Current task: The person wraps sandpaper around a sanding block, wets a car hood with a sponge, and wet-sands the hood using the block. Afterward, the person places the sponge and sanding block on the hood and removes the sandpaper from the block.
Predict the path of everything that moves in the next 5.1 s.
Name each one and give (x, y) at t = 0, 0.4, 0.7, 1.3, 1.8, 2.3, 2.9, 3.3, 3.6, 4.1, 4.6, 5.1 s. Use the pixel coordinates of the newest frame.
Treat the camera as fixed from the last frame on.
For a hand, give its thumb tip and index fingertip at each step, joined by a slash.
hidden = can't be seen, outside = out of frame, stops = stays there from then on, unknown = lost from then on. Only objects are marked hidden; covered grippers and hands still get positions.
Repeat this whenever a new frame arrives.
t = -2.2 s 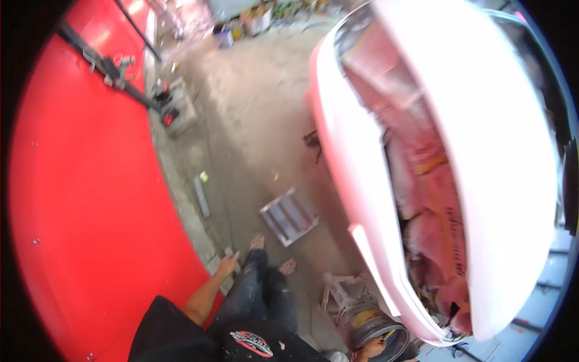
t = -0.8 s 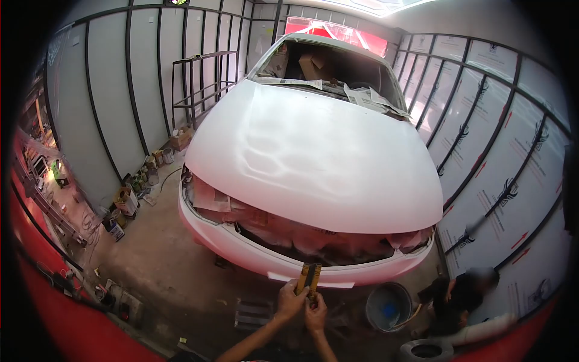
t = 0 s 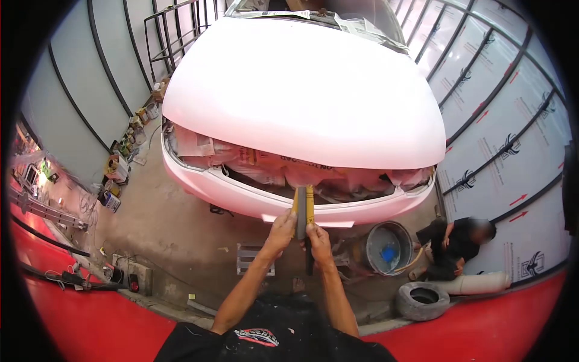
gray and yellow sandpaper sheet: (303, 211) (299, 211) (308, 208) (308, 222) (306, 217) (304, 223) (309, 230) (301, 247) (292, 262) (334, 252) (337, 247) (329, 246)
red and black sanding block: (308, 257) (312, 261) hidden hidden hidden hidden hidden hidden (340, 260) (338, 259) (331, 243) (331, 243)
left hand: (295, 213)/(304, 214) (291, 212)/(290, 207) (301, 216)/(300, 215) (299, 227)/(297, 225) (295, 224)/(295, 224) (296, 222)/(299, 218) (299, 231)/(299, 224) (284, 223)/(298, 229) (294, 248)/(295, 249) (305, 243)/(312, 244) (311, 243)/(314, 243) (308, 235)/(314, 244)
right hand: (308, 224)/(300, 231) (298, 224)/(296, 229) (303, 226)/(299, 229) (303, 236)/(309, 223) (302, 228)/(304, 220) (313, 226)/(306, 229) (321, 232)/(316, 233) (315, 235)/(316, 233) (304, 246)/(307, 244) (320, 217)/(326, 222) (319, 243)/(334, 229) (321, 245)/(345, 230)

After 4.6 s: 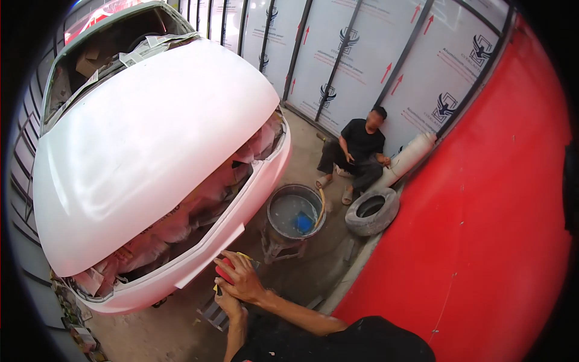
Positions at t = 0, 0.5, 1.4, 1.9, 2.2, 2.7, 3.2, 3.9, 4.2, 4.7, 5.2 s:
gray and yellow sandpaper sheet: (242, 262) (233, 268) (214, 282) (217, 284) (234, 281) (255, 288) (251, 304) (271, 324) (269, 316) (263, 321) (266, 317)
red and black sanding block: (225, 271) (224, 273) (246, 294) (248, 292) (260, 278) (267, 258) (266, 270) (264, 282) (264, 285) (238, 297) (253, 281)
small slatted metal stool: (214, 314) (214, 314) (214, 314) (214, 314) (214, 314) (214, 314) (214, 314) (214, 314) (214, 314) (223, 308) (236, 291)
left hand: (219, 279)/(224, 275) (208, 278)/(220, 278) (190, 287)/(203, 285) (199, 294)/(208, 287) (217, 294)/(219, 292) (245, 283)/(249, 279) (239, 304)/(245, 305) (268, 334)/(269, 333) (266, 327)/(268, 325) (261, 331)/(263, 330) (263, 327)/(265, 326)
right hand: (217, 280)/(217, 259) (219, 281)/(224, 253) (226, 282)/(224, 282) (229, 279)/(227, 279) (241, 271)/(246, 270) (249, 280)/(248, 276) (251, 297)/(256, 293) (254, 314)/(257, 308) (249, 295)/(253, 293) (224, 297)/(230, 298) (238, 278)/(242, 280)

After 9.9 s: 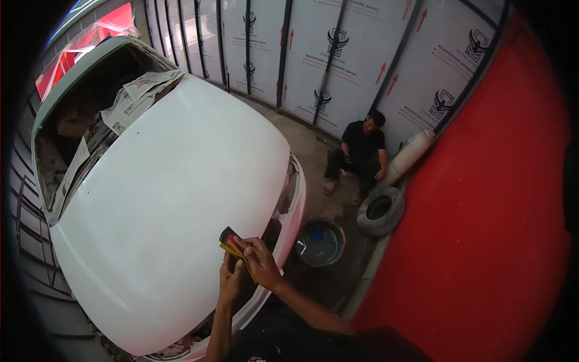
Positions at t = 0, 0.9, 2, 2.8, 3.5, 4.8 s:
gray and yellow sandpaper sheet: (232, 243) (314, 271) (321, 289) (172, 213) (127, 173) (113, 184)
red and black sanding block: (235, 243) hidden hidden (175, 210) (128, 171) (114, 182)
blue sponge: (317, 234) (317, 234) (324, 247) (121, 218) (96, 240) (91, 253)
left hand: (242, 259)/(236, 241) (312, 253)/(307, 251) (328, 252)/(321, 246) (124, 225)/(114, 215) (105, 240)/(91, 235) (102, 254)/(82, 249)
right hand: (242, 250)/(237, 236) (317, 271)/(309, 274) (327, 287)/(318, 291) (180, 221)/(173, 208) (133, 175)/(129, 169) (121, 185)/(114, 180)

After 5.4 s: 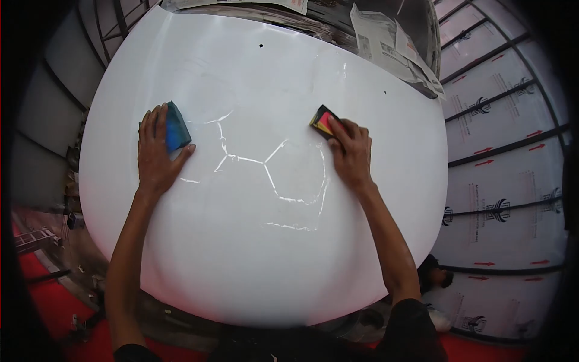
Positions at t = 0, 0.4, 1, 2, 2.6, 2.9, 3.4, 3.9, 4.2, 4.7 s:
gray and yellow sandpaper sheet: (322, 122) (327, 52) (342, 234) (336, 277) (357, 57) (348, 103) (325, 118) (324, 52) (319, 212) (347, 70)
red and black sanding block: (327, 122) (331, 50) (347, 233) (339, 277) (361, 55) (353, 102) (330, 118) (329, 49) (324, 212) (351, 69)
right hand: (332, 141)/(330, 119) (330, 57)/(331, 47) (351, 248)/(349, 230) (344, 286)/(343, 275) (364, 63)/(365, 57) (353, 119)/(356, 103) (337, 138)/(334, 116) (330, 61)/(330, 50) (327, 230)/(327, 210) (353, 82)/(352, 69)

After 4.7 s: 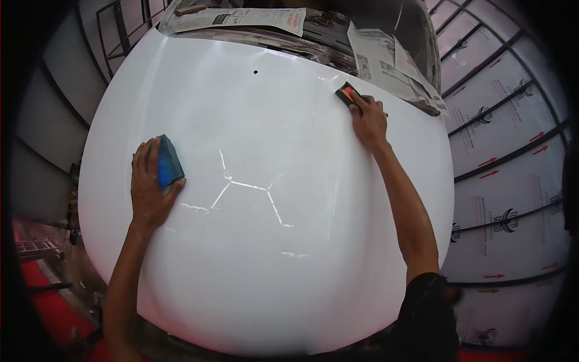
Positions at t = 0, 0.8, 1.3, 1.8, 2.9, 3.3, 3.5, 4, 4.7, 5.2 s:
gray and yellow sandpaper sheet: (346, 94) (348, 311) (375, 99) (361, 266) (359, 307) (399, 189) (405, 148) (359, 326) (422, 157) (341, 328)
red and black sanding block: (350, 93) (353, 312) (379, 98) (367, 265) (363, 307) (402, 190) (408, 148) (363, 325) (425, 157) (345, 327)
blue sponge: (168, 163) (169, 163) (169, 165) (168, 164) (268, 177) stops
left hand: (176, 180)/(157, 138) (176, 176)/(156, 138) (176, 177)/(161, 137) (179, 175)/(159, 144) (273, 195)/(271, 149) (271, 193)/(272, 146) stops
right hand: (353, 107)/(352, 93) (355, 317)/(356, 306) (380, 109)/(380, 98) (365, 281)/(372, 265) (358, 320)/(368, 308) (400, 206)/(406, 189) (407, 158)/(409, 147) (356, 335)/(367, 325) (422, 167)/(425, 158) (347, 333)/(348, 324)

